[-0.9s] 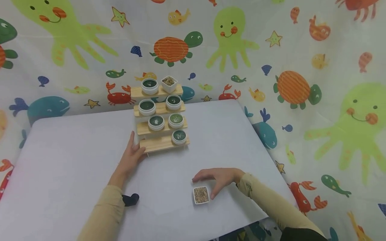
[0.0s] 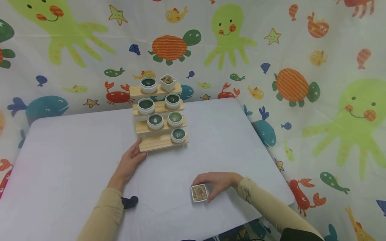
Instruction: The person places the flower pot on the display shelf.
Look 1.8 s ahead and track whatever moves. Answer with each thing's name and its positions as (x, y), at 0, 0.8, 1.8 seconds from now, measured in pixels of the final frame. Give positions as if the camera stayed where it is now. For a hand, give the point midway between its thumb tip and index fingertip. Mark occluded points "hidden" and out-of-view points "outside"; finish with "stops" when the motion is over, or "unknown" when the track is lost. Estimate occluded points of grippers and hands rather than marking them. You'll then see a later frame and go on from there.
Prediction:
small square white flower pot with brown pebbles: (199, 193) (181, 169) (157, 147)
right hand: (194, 195) (177, 173) (150, 151)

